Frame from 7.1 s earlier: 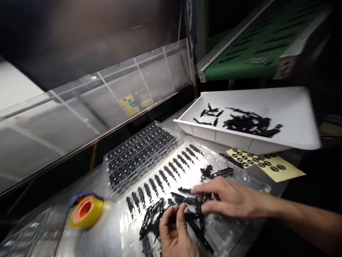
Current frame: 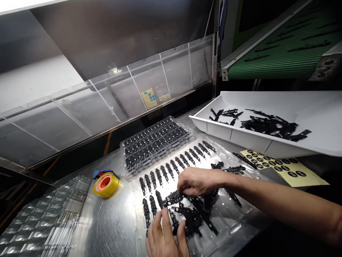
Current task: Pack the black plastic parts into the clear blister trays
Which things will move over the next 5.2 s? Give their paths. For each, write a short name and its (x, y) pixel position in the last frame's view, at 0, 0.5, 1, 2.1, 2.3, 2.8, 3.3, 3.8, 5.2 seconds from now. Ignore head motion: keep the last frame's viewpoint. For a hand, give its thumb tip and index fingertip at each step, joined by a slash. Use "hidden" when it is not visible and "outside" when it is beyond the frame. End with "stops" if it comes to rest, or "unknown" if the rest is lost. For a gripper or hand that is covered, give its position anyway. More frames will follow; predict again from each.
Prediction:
black plastic part: (173, 198) (169, 198) (175, 190) hidden hidden hidden hidden hidden hidden
black plastic part: hidden hidden hidden hidden hidden hidden hidden (205, 175) (184, 204)
left hand: (175, 218)/(169, 207) (171, 219)/(171, 211) (155, 205)/(156, 206) (164, 196)/(164, 192) (164, 196)/(163, 191) (159, 178)/(160, 172) (172, 171)/(173, 166) (184, 163)/(184, 160) (164, 239)/(160, 234)
right hand: (185, 192)/(180, 199) (182, 204)/(177, 208) (177, 193)/(180, 193) (171, 193)/(167, 186) (173, 198)/(173, 193) (192, 196)/(188, 186) (200, 190)/(199, 185) (217, 180)/(217, 176) (187, 191)/(189, 194)

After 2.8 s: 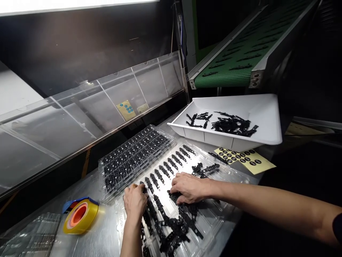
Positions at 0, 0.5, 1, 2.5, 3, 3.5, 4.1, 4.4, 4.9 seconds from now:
black plastic part: hidden hidden (185, 181) (167, 217) (179, 196) (166, 194) hidden hidden hidden
left hand: (143, 192)/(144, 186) (157, 182)/(157, 176) (167, 171)/(168, 168) outside outside/(148, 255) (164, 238)/(162, 230) (166, 226)/(165, 221) (168, 208)/(166, 203) (168, 192)/(171, 199)
right hand: (177, 205)/(173, 194) (182, 197)/(181, 191) (195, 184)/(195, 179) (169, 203)/(171, 205) (186, 187)/(189, 188) (169, 188)/(169, 193) (171, 203)/(171, 199) (184, 195)/(185, 195) (185, 179)/(186, 178)

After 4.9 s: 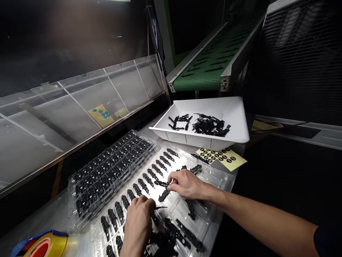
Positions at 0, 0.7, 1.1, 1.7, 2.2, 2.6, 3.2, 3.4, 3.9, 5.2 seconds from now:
black plastic part: (159, 208) (163, 204) (164, 201) (165, 194) (165, 194) hidden hidden hidden hidden hidden
black plastic part: (162, 183) (167, 185) (170, 180) (162, 191) (170, 191) hidden hidden hidden hidden hidden
black plastic part: hidden hidden hidden (140, 205) (163, 182) hidden hidden hidden hidden hidden
left hand: (152, 205)/(156, 211) (155, 199)/(158, 198) (163, 191)/(162, 192) (132, 206)/(134, 207) (164, 181)/(162, 172) (169, 181)/(170, 177) (167, 184)/(165, 185) (171, 181)/(169, 181) (174, 181)/(174, 185) (176, 173)/(174, 176)
right hand: (168, 188)/(169, 186) (174, 187)/(174, 187) (177, 182)/(177, 183) (166, 193)/(168, 197) (183, 178)/(180, 176) (186, 175)/(179, 175) (193, 179)/(187, 176) (192, 174)/(186, 174) (180, 168)/(179, 170) (188, 180)/(179, 178)

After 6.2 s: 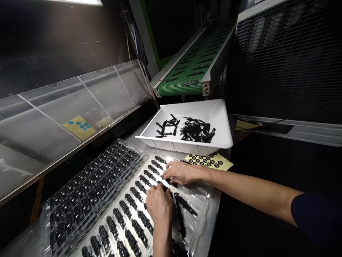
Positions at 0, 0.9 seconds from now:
black plastic part: (170, 181) (173, 160)
bunch of black plastic parts: (182, 211) (163, 198)
left hand: (165, 189)/(163, 188) (157, 192)/(159, 197)
right hand: (172, 183)/(167, 182) (181, 160)/(179, 165)

